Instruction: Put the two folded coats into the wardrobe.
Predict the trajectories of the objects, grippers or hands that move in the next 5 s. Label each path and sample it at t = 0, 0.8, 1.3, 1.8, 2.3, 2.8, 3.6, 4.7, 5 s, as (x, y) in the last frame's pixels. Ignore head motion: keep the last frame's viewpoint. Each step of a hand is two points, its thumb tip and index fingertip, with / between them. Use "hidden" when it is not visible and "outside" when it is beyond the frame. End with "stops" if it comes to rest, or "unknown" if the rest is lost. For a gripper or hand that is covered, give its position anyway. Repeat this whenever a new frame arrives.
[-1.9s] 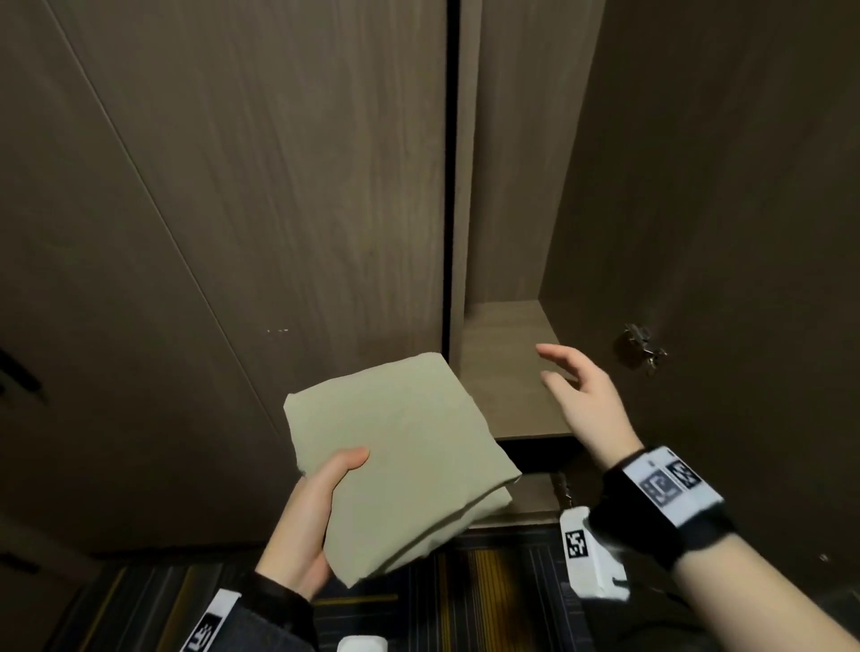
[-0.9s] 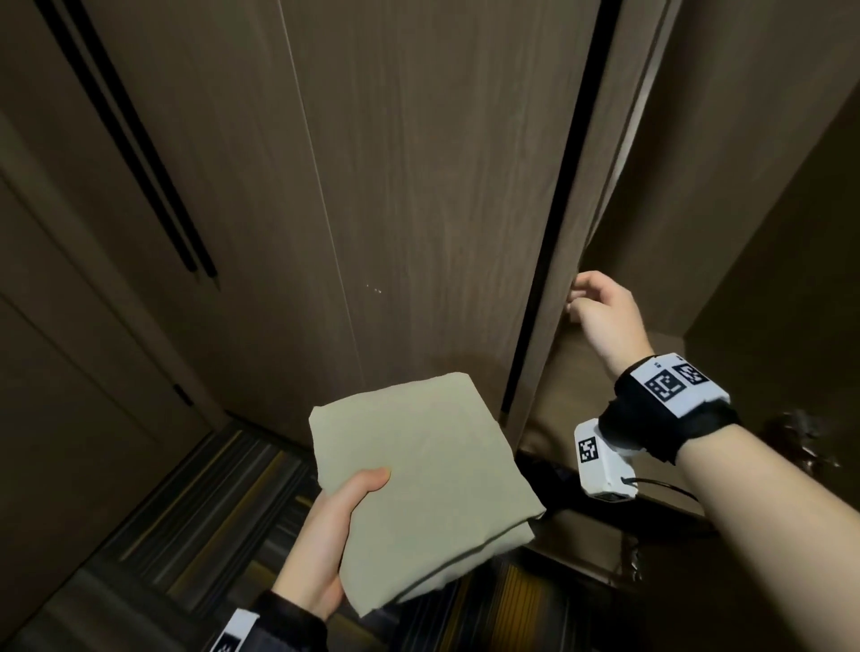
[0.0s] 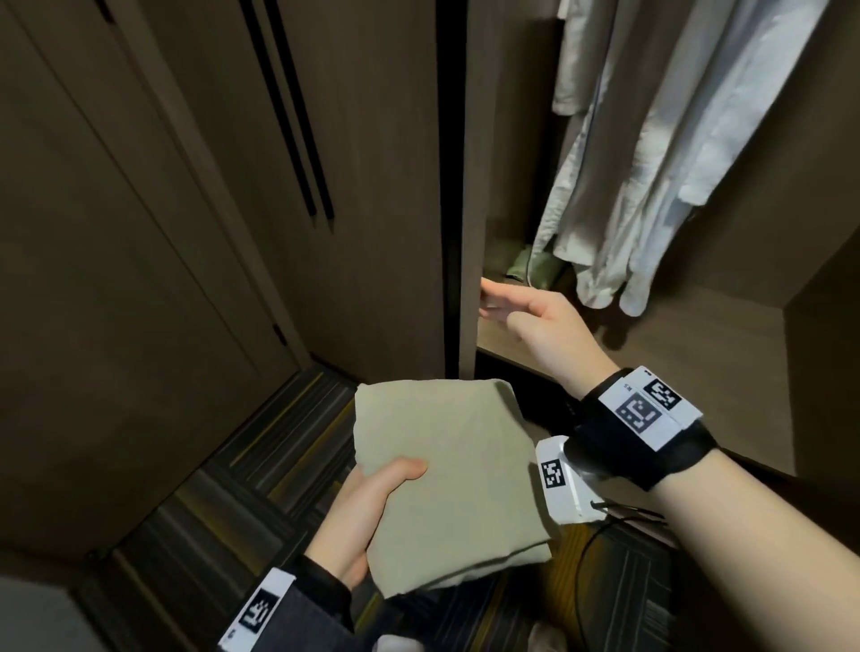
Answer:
folded green coat: (450, 484) (464, 427) (658, 329) (758, 301) (795, 275) (798, 286) (709, 308) (718, 372) (752, 347)
folded pink coat: hidden hidden hidden hidden hidden hidden (742, 356) (714, 340) (751, 322)
left wooden wardrobe door: (460, 202) (352, 193) (352, 193) (352, 193) hidden hidden hidden hidden hidden
left hand: (427, 470)/(432, 441) (428, 432)/(430, 409) (599, 350)/(591, 339) (688, 331)/(685, 325) (754, 301)/(733, 318) (747, 315)/(737, 324) (660, 334)/(654, 331) (675, 359)/(663, 360) (718, 334)/(707, 326)
right hand: (512, 322)/(477, 278) (484, 365)/(489, 308) (663, 356)/(632, 370) (748, 351)/(722, 360) (796, 325)/(788, 353) (779, 331)/(805, 338) (689, 345)/(704, 340) (719, 425)/(722, 430) (745, 390)/(766, 391)

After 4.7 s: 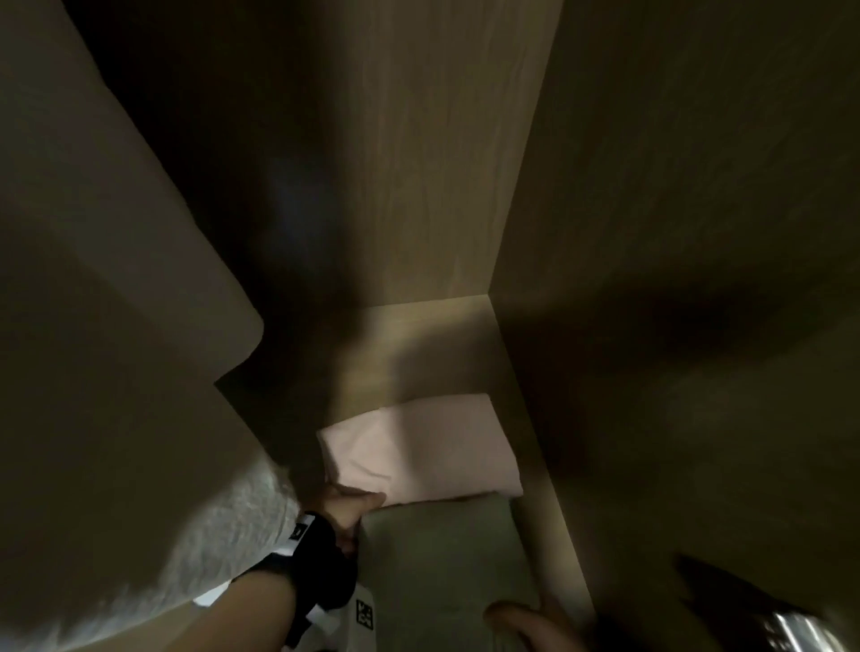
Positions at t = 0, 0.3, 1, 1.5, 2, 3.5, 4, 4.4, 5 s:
folded green coat: (443, 575) (469, 495) (427, 462) (394, 474) (346, 402) (368, 345) (367, 365) stops
folded pink coat: (422, 449) (458, 380) (438, 353) (436, 355) (456, 358) (468, 353) (464, 367) stops
left hand: (385, 501)/(374, 497) (427, 418)/(409, 396) (404, 447)/(376, 421) (354, 465)/(329, 440) (300, 384)/(258, 369) (381, 395)/(369, 344) (401, 476)/(417, 468) (347, 536)/(371, 523) outside
right hand: (488, 625)/(496, 600) (497, 514)/(521, 479) (462, 422)/(489, 386) (469, 394)/(464, 379) (432, 426)/(449, 387) (441, 410)/(448, 370) (438, 422)/(426, 407) (425, 489)/(401, 481) outside

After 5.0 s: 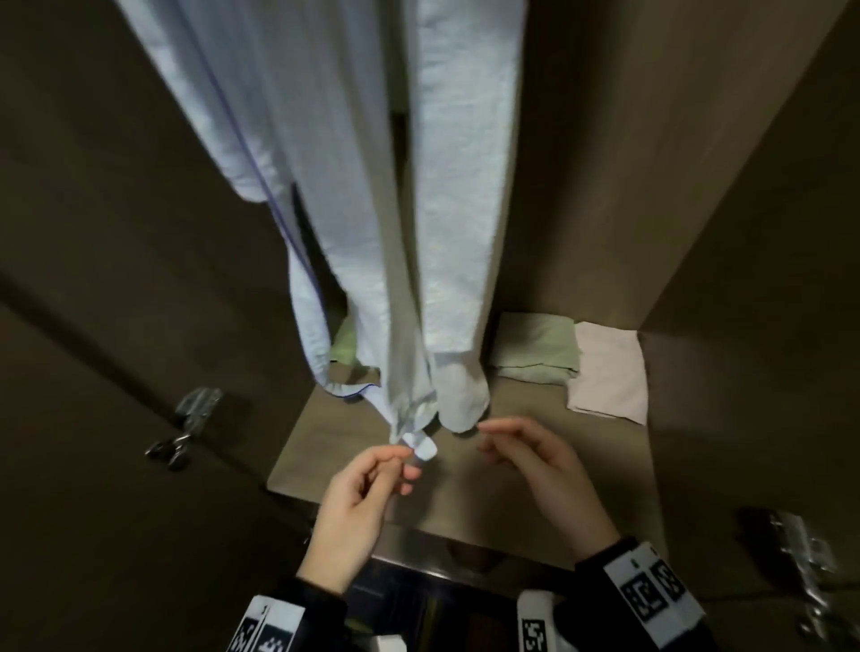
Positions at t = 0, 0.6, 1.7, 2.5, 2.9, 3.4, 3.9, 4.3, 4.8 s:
left wooden wardrobe door: (101, 497) (101, 497) outside outside outside outside outside outside outside
left hand: (395, 462)/(414, 457) outside outside outside outside outside outside outside outside/(262, 533)
right hand: (491, 438)/(477, 433) (177, 610)/(128, 634) outside unknown

